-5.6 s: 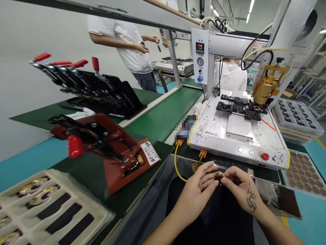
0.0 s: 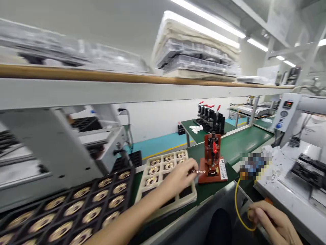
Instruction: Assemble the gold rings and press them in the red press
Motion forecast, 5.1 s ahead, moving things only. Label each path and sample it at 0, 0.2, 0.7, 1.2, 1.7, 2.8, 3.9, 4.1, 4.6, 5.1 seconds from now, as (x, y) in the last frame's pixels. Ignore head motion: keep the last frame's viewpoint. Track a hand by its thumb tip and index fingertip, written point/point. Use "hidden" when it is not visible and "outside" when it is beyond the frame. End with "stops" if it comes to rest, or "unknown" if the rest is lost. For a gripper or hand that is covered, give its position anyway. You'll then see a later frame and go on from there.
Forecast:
gold ring: (198, 171) (250, 189) outside hidden outside outside stops
gold ring: hidden hidden outside hidden hidden outside outside outside outside (296, 240)
left hand: (194, 171)/(195, 174) (243, 188)/(247, 193) outside outside outside outside outside outside outside outside/(301, 244)

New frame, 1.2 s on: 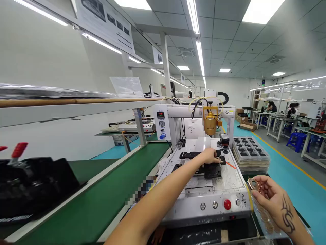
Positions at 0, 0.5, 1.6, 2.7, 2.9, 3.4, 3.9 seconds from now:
gold ring: (254, 184) (232, 162) (210, 156) stops
gold ring: hidden hidden (192, 231) outside outside outside outside
left hand: (220, 159)/(218, 156) (222, 154)/(220, 152) (192, 243)/(198, 226) outside outside outside outside
right hand: (250, 188)/(251, 180) (229, 165)/(231, 161) (235, 174)/(234, 170) outside/(195, 244) outside outside outside

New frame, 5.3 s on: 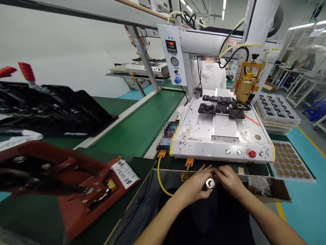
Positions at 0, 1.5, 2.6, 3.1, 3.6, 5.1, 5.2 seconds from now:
gold ring: (210, 183) (204, 181) (219, 206) (213, 202) (207, 197) (206, 194) (206, 195)
clear plastic film strip: (227, 173) (227, 173) (244, 189) hidden hidden hidden hidden
left hand: (208, 190)/(214, 182) (204, 188)/(207, 179) (212, 212)/(218, 203) unknown
right hand: (218, 177)/(212, 172) (212, 173)/(209, 170) (252, 186)/(255, 188) unknown

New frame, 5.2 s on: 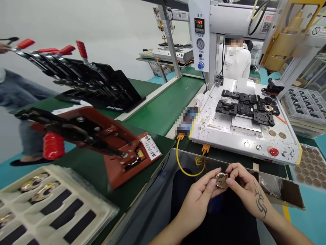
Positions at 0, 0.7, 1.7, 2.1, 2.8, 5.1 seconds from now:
gold ring: (131, 162) (131, 162) (131, 162) (131, 162) hidden outside
gold ring: (222, 180) (223, 183) (216, 184) (206, 183) (164, 189) (53, 200)
left hand: (217, 180)/(223, 169) (220, 182)/(226, 171) (214, 181)/(215, 164) (210, 181)/(210, 180) (118, 176)/(127, 170) outside
right hand: (228, 178)/(232, 185) (226, 179)/(229, 187) (216, 180)/(221, 181) (211, 176)/(211, 174) (187, 175)/(174, 167) unknown

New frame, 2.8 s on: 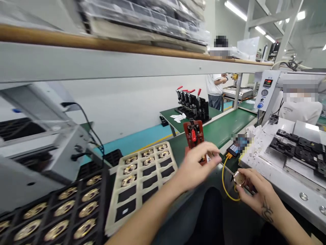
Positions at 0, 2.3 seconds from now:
gold ring: (239, 178) (188, 158)
red-handled press lever: (194, 135) (179, 107)
left hand: (220, 159)/(221, 158) (158, 178)/(164, 169)
right hand: (239, 185)/(235, 173) (190, 100)/(180, 103)

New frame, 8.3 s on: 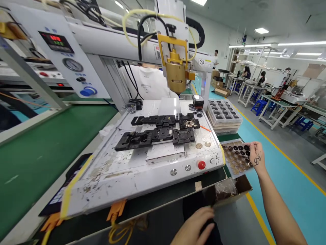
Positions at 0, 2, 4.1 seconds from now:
plastic sheet of brown discs: (238, 156) (168, 224) hidden
left hand: (211, 228)/(216, 221) (146, 225)/(162, 212) unknown
right hand: (251, 142)/(250, 145) (207, 218)/(193, 218) unknown

